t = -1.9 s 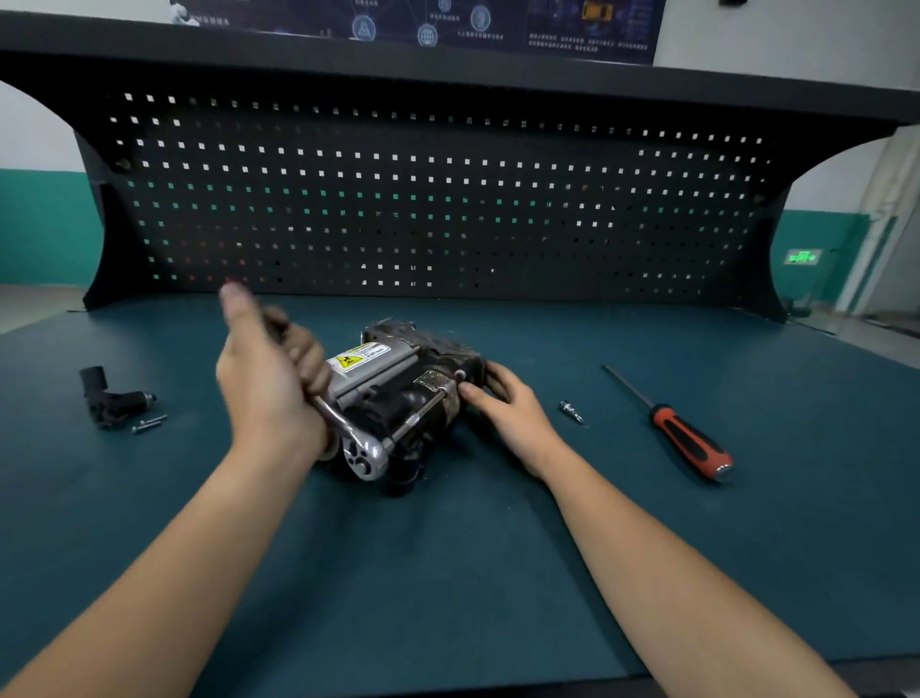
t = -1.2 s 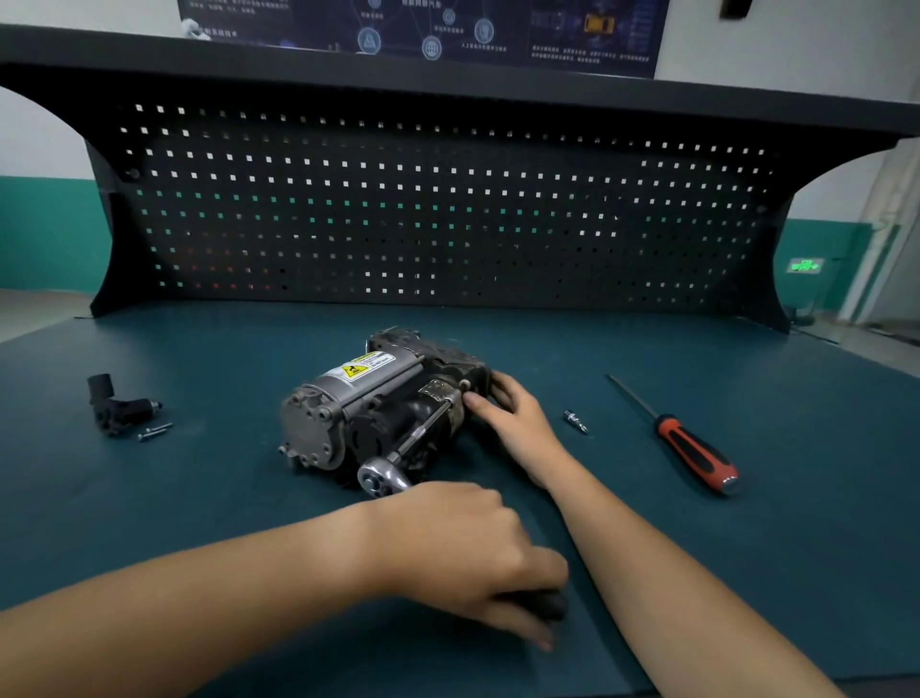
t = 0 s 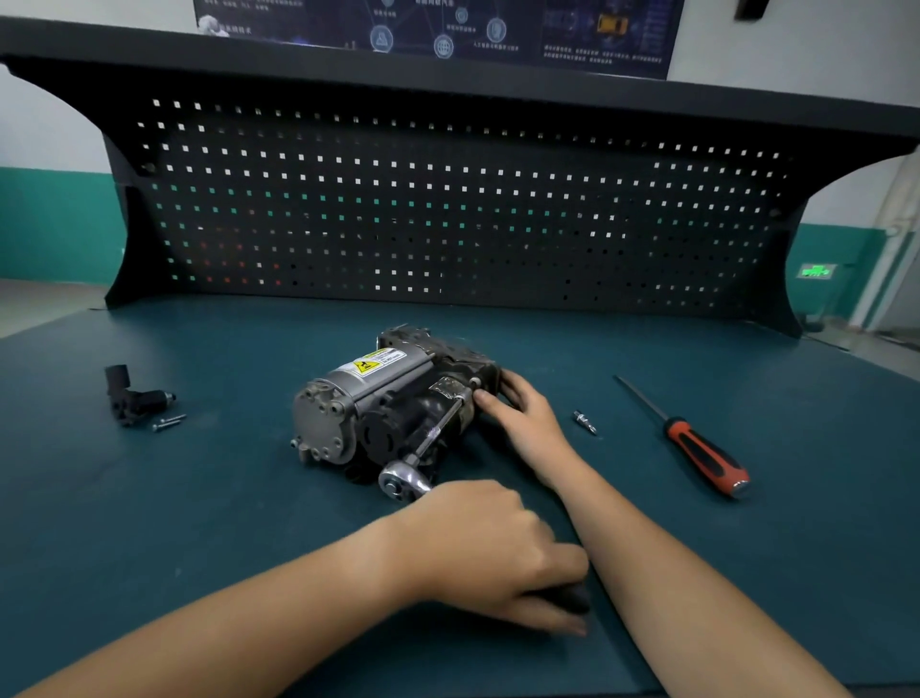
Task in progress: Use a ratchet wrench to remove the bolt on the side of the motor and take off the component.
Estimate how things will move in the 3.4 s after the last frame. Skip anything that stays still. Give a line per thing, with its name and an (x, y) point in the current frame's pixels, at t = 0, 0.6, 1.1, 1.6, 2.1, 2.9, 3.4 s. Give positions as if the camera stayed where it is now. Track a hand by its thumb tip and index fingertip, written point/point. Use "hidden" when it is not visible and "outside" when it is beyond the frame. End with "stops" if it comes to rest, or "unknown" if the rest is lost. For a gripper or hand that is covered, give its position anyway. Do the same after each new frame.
ratchet wrench with extension bar: (410, 484) (367, 445) (449, 427) (374, 452) (504, 441) (367, 446) (435, 434)
left hand: (595, 616)/(567, 564) (291, 327)/(288, 319) (558, 527)/(612, 503) (297, 326)/(304, 348) (529, 449)/(549, 399) (267, 344)/(295, 360) (556, 572)/(575, 529)

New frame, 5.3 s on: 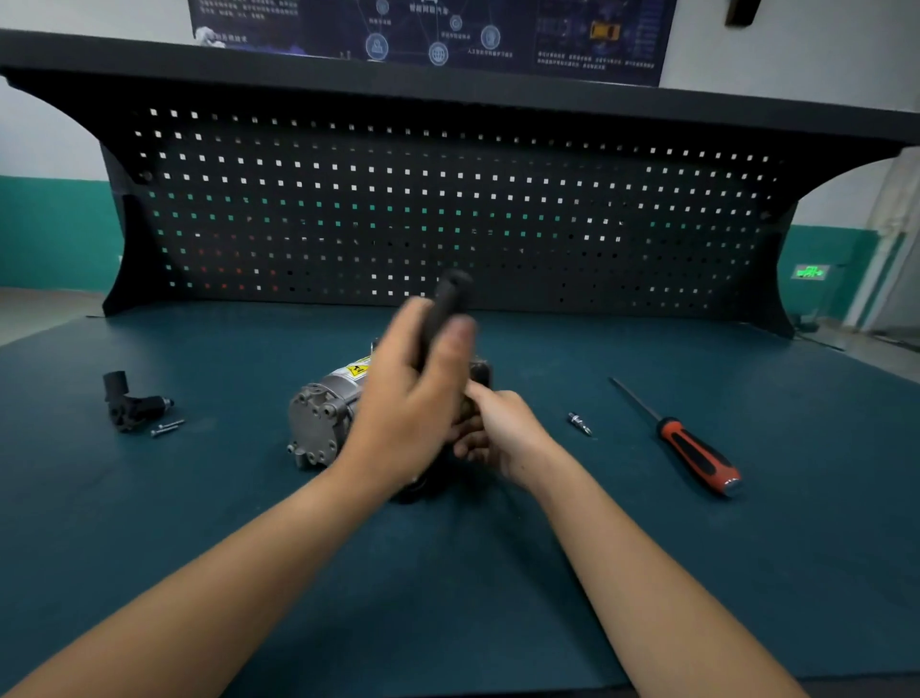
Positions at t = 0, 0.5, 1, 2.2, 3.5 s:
ratchet wrench with extension bar: (436, 331) (384, 433) (398, 450) (363, 419) (463, 353)
left hand: (472, 313)/(454, 343) (329, 263)/(355, 307) (393, 270)/(399, 314) (265, 282)/(308, 316) (492, 357)/(495, 358)
right hand: (459, 385)/(453, 415) (436, 396)/(431, 410) (430, 391)/(424, 409) (420, 410)/(404, 413) (423, 406)/(408, 407)

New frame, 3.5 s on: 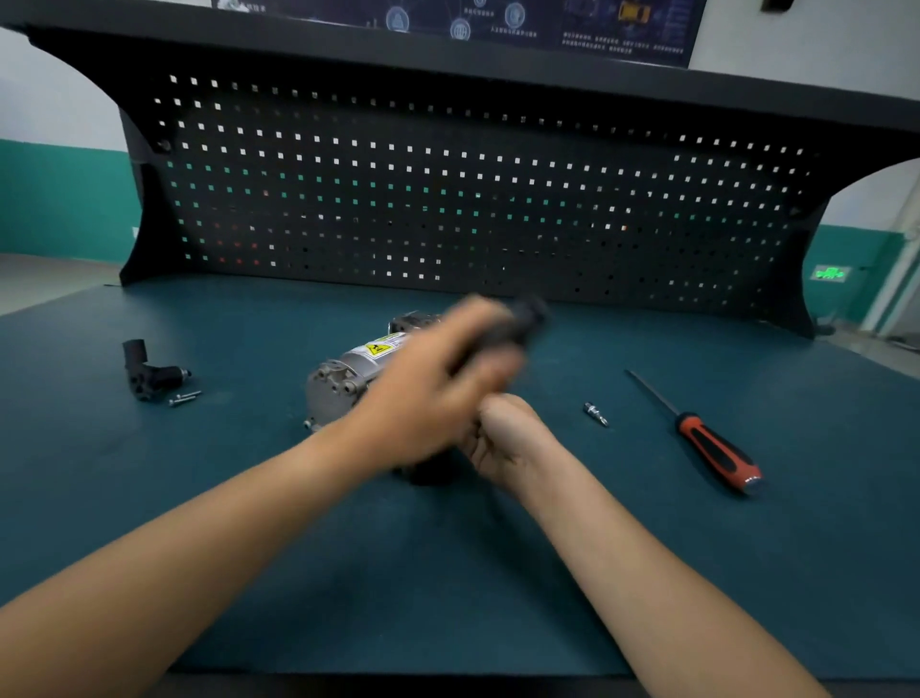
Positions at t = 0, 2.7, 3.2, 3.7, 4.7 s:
ratchet wrench with extension bar: (496, 334) (392, 410) (375, 394) (404, 424) (405, 402)
left hand: (526, 340)/(528, 341) (432, 235)/(429, 294) (291, 252)/(325, 298) (462, 250)/(463, 299) (392, 222)/(402, 276)

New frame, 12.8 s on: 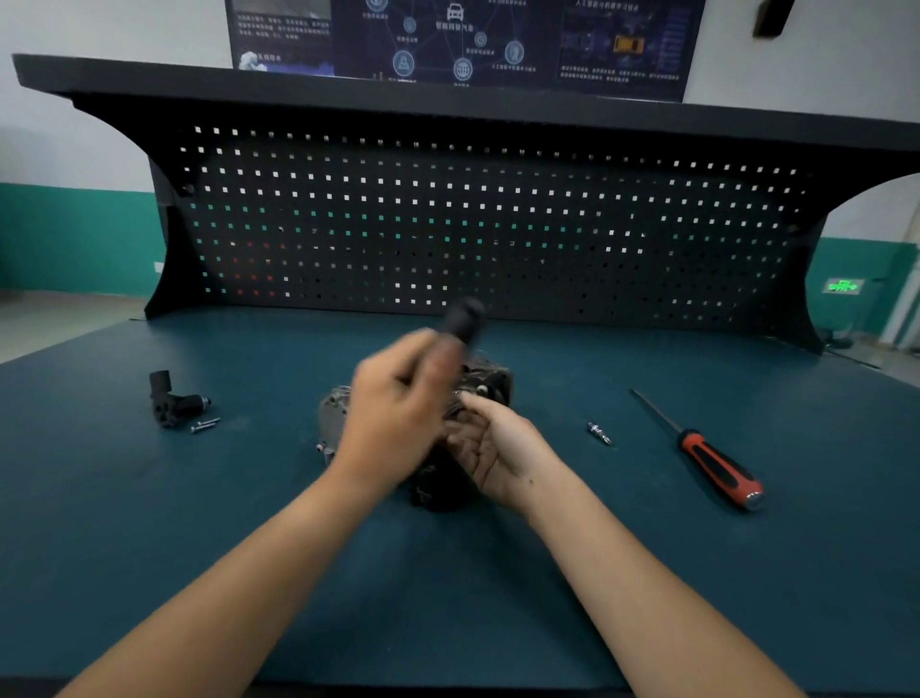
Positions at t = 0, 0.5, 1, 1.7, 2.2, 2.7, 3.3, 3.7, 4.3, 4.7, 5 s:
ratchet wrench with extension bar: hidden (398, 444) (451, 370) (252, 513) (261, 508) stops
black cylindrical plastic housing: (443, 468) (443, 468) (443, 468) (443, 468) (443, 468) (443, 468) (442, 450) (436, 447) (369, 408) (240, 426) (166, 436)
metal coil spring: hidden hidden hidden hidden hidden hidden hidden hidden (522, 429) (494, 440) (485, 449)
small steel bolt: hidden (481, 391) (480, 389) (479, 386) (477, 390) (475, 395) (465, 403) (562, 350) (568, 385) hidden hidden
right hand: (451, 402)/(443, 413) (445, 411)/(439, 412) (476, 385)/(474, 423) (480, 391)/(478, 376) (478, 390)/(476, 375) (477, 395)/(474, 383) (467, 401)/(463, 391) (571, 341)/(570, 337) (587, 369)/(580, 377) (489, 408)/(509, 432) (472, 425)/(497, 453)

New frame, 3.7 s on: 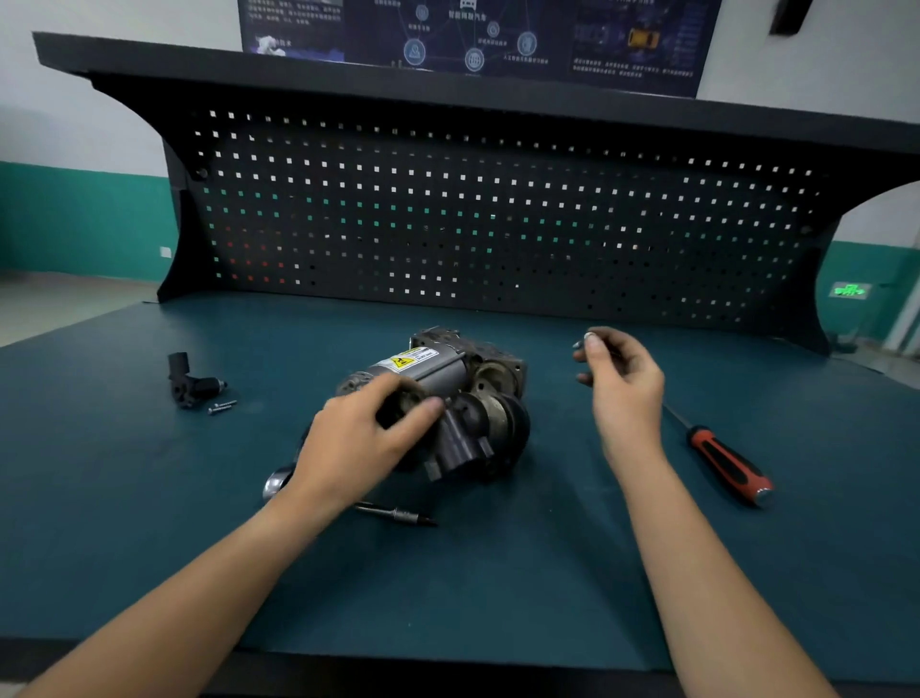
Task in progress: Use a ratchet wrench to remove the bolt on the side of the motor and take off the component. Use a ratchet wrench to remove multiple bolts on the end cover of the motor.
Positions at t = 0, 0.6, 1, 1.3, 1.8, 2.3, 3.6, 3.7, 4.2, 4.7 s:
black cylindrical plastic housing: (471, 429) (399, 391) (269, 406) (194, 414) (97, 425) (46, 415) (24, 393) stops
metal coil spring: hidden (535, 420) (507, 430) (498, 438) (509, 439) (504, 346) (156, 414) (146, 419) (148, 412) (137, 418)
small steel bolt: (581, 343) (583, 378) hidden hidden hidden hidden hidden hidden hidden hidden
left hand: (434, 402)/(426, 398) (312, 346)/(341, 378) unknown
right hand: (589, 334)/(588, 330) (601, 363)/(594, 370) (503, 399)/(521, 423) (486, 414)/(510, 443) (503, 415)/(496, 425) (524, 327)/(511, 325) (195, 429)/(195, 423) (194, 436)/(185, 429) (173, 440)/(166, 439) (307, 399)/(313, 364)

